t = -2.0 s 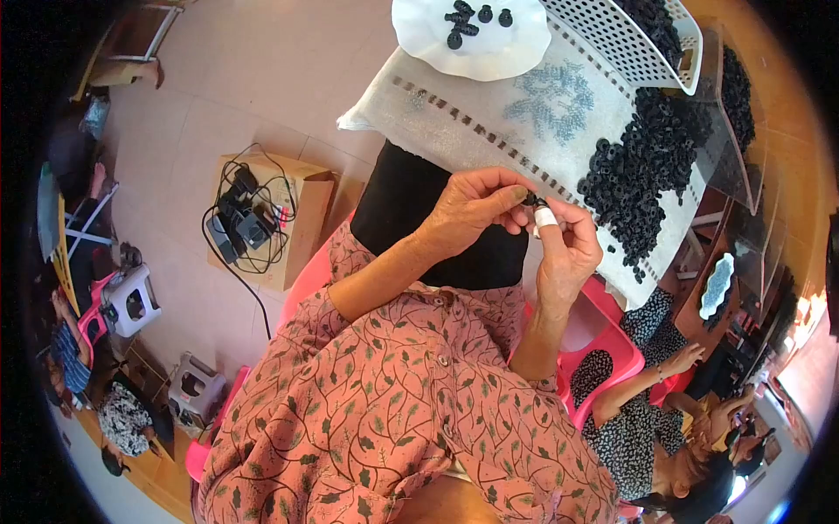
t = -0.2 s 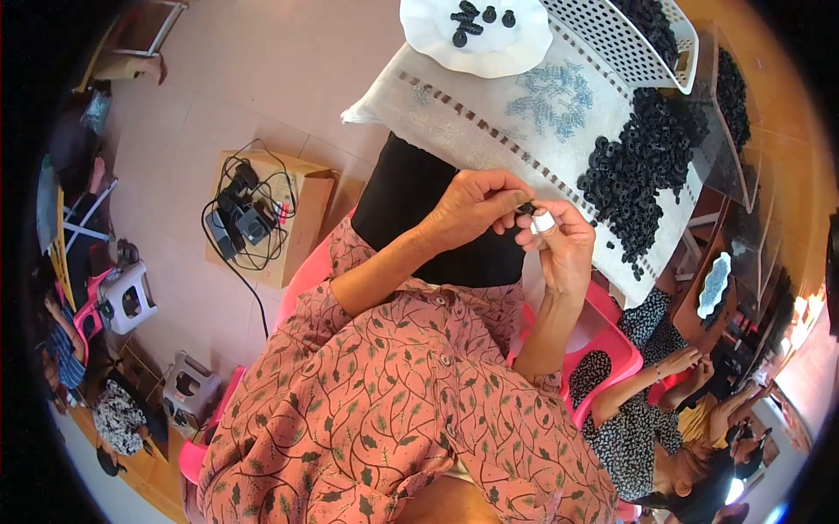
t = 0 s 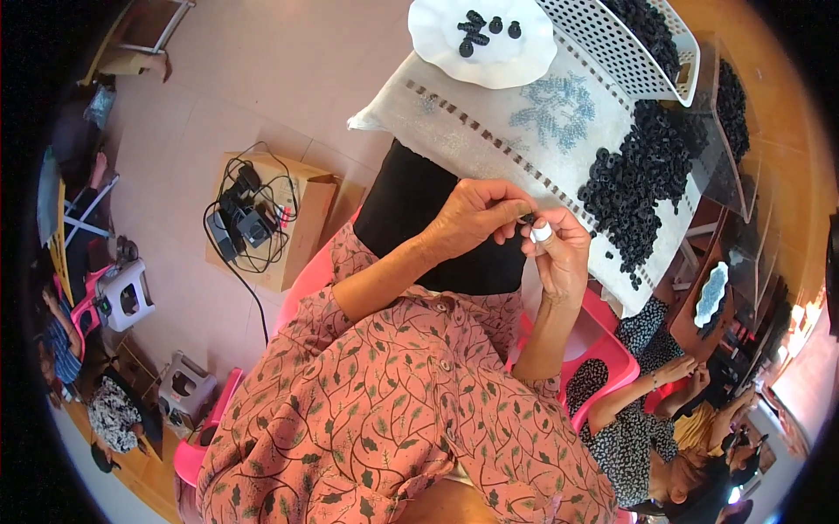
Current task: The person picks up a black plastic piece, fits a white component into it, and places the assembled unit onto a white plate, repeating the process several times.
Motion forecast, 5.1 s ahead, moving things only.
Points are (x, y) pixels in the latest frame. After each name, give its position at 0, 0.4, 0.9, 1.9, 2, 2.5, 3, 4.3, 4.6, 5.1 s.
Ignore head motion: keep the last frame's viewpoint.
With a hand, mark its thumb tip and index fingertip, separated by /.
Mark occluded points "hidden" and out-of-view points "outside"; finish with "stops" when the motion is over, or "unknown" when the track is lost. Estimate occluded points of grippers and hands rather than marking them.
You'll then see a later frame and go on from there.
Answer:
black plastic piece: (528, 217) (527, 218) (526, 202) (489, 54) stops
left hand: (524, 206)/(531, 211) (524, 206)/(530, 212) (521, 188)/(530, 195) (523, 157)/(535, 155) (520, 161)/(528, 160) (517, 154)/(522, 151) (526, 188)/(531, 182) (538, 193)/(544, 190) stops
right hand: (539, 220)/(537, 216) (531, 216)/(532, 217) (540, 210)/(534, 209) (509, 218)/(507, 216) (509, 219)/(507, 217) (572, 237)/(575, 232) (581, 208)/(593, 190) (547, 216)/(552, 195) (545, 216)/(554, 189) (566, 214)/(563, 199)

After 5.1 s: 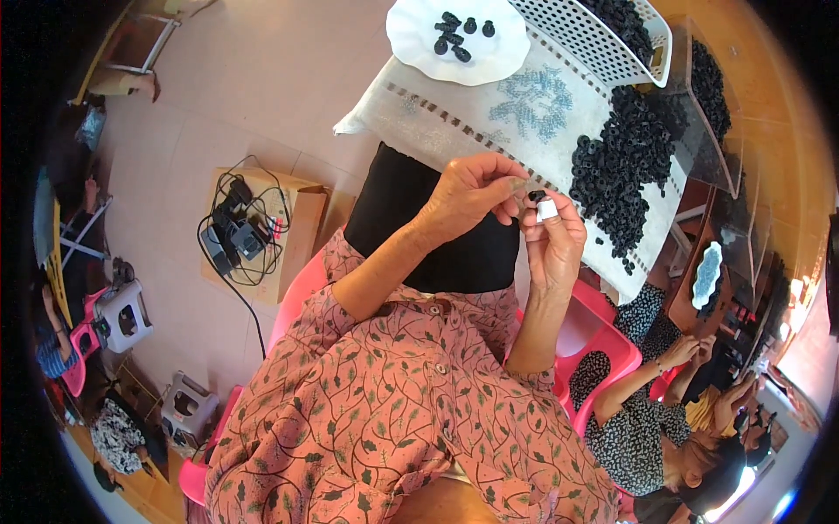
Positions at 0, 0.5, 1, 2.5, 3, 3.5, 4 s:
black plastic piece: (536, 196) (535, 156) (535, 156) (530, 187) (527, 191) (518, 198) (527, 202)
left hand: (518, 181)/(525, 180) (512, 178)/(519, 177) (504, 171)/(513, 170) (514, 183)/(520, 181) (511, 185)/(519, 183) (508, 192)/(512, 193) (515, 199)/(525, 188)
right hand: (549, 205)/(546, 191) (544, 201)/(544, 185) (555, 180)/(558, 156) (537, 195)/(542, 182) (531, 200)/(537, 190) (520, 206)/(523, 191) (522, 209)/(529, 198)

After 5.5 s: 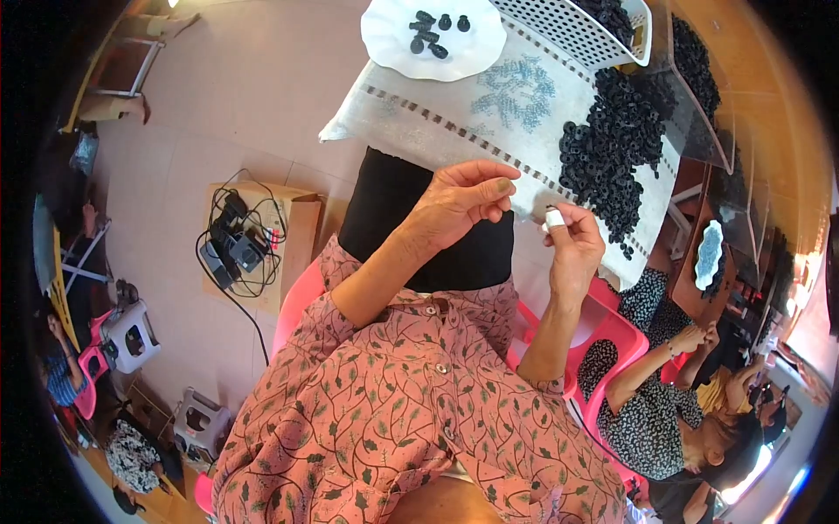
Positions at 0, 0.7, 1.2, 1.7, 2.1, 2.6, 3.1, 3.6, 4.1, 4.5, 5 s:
black plastic piece: hidden (508, 183) (514, 187) (516, 190) (518, 192) (515, 198) (514, 198) (515, 195) (471, 128) (432, 42) (426, 48)
small black plastic insert: (551, 208) (524, 192) (520, 192) (520, 194) (522, 196) (520, 199) (518, 203) hidden hidden hidden hidden
left hand: (499, 182)/(515, 177) (497, 180)/(511, 172) (502, 184)/(513, 175) (504, 186)/(513, 178) (509, 191)/(518, 186) (505, 195)/(515, 192) (502, 190)/(511, 189) (506, 192)/(510, 190) (463, 123)/(467, 120) (432, 53)/(432, 48) (481, 133)/(481, 129)
right hand: (554, 215)/(558, 209) (531, 203)/(533, 192) (527, 200)/(528, 193) (523, 201)/(526, 191) (525, 206)/(529, 198) (517, 208)/(522, 206) (526, 207)/(523, 197) (519, 199)/(522, 200) (508, 198)/(504, 187) (499, 203)/(495, 196) (497, 205)/(492, 196)

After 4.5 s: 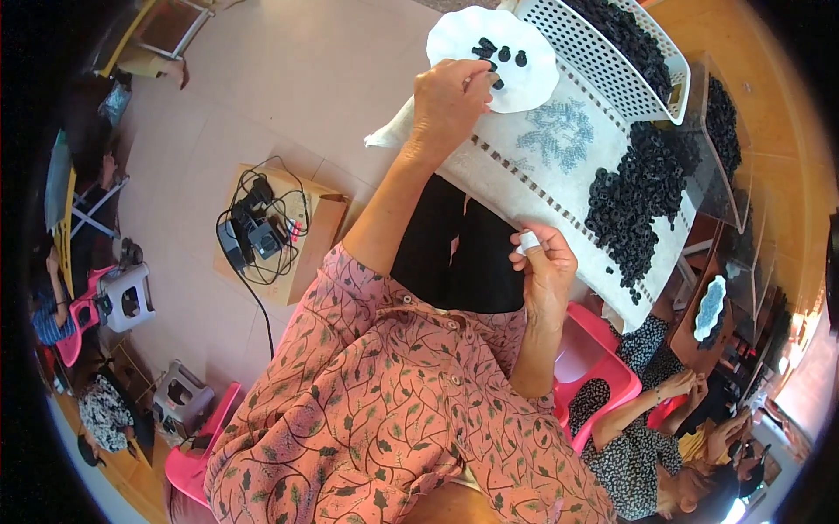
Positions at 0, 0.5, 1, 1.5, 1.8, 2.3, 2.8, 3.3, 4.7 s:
black plastic piece: hidden hidden hidden hidden hidden hidden (598, 237) (565, 229) (545, 237)
left hand: (492, 81)/(491, 75) (522, 165)/(522, 161) (521, 165)/(524, 162) (540, 222)/(542, 226) (546, 225)/(544, 228) (544, 221)/(545, 223) (546, 219)/(550, 220) (550, 223)/(558, 222) (538, 233)/(539, 231)
right hand: (528, 235)/(525, 227) (526, 235)/(522, 227) (524, 236)/(521, 228) (544, 238)/(550, 221) (548, 243)/(557, 226) (604, 250)/(613, 242) (599, 248)/(602, 232) (572, 240)/(571, 223) (547, 247)/(547, 230)

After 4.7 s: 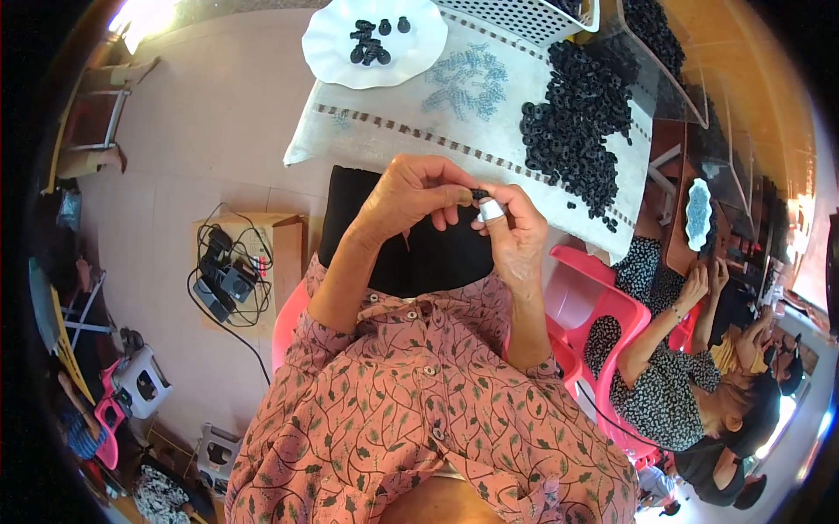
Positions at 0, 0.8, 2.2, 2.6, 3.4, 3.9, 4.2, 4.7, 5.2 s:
black plastic piece: (480, 195) (478, 188) (433, 169) (433, 168) (435, 163) (434, 164) (436, 162) (432, 156) (439, 161)
small metal spring: hidden hidden hidden hidden (466, 160) (455, 169) (461, 168) (452, 170) (450, 166)
left hand: (468, 194)/(471, 191) (471, 182)/(483, 183) (422, 157)/(436, 158) (421, 156)/(438, 156) (418, 157)/(439, 147) (422, 159)/(436, 152) (426, 159)/(441, 146) (418, 151)/(428, 144) (425, 156)/(435, 148)
right hand: (487, 204)/(480, 187) (485, 197)/(476, 185) (457, 139)/(445, 121) (470, 140)/(466, 131) (474, 168)/(471, 156) (467, 177)/(465, 165) (471, 178)/(469, 165) (462, 180)/(461, 169) (459, 178)/(460, 166)

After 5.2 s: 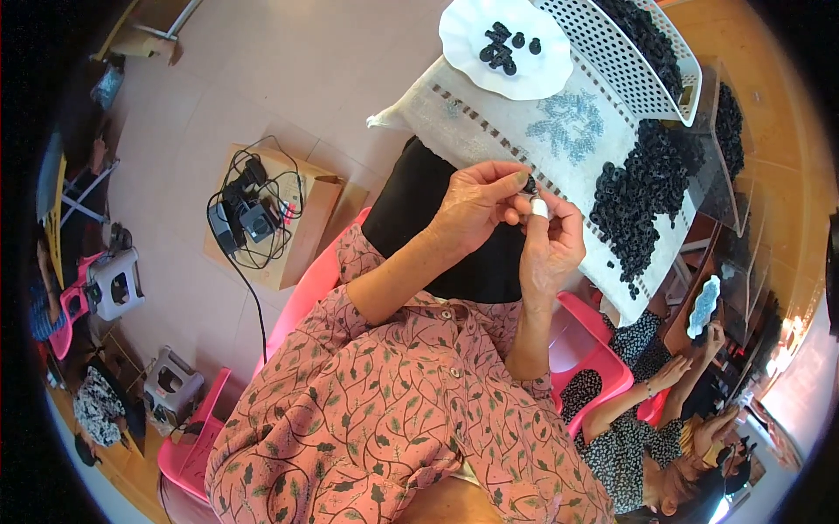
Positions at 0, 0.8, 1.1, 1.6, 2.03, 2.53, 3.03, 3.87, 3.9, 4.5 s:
left hand: (519, 175)/(528, 172) (525, 190)/(535, 171) (525, 193)/(535, 178) (524, 191)/(535, 181) (520, 185)/(534, 178) (520, 183)/(533, 177) (524, 191)/(534, 187) (510, 178)/(523, 170) stops
right hand: (537, 207)/(542, 197) (548, 211)/(553, 198) (545, 209)/(549, 198) (540, 211)/(544, 202) (544, 210)/(548, 198) (541, 211)/(546, 200) (541, 215)/(547, 204) (547, 196)/(551, 188) (551, 200)/(555, 191) (607, 266)/(614, 264)

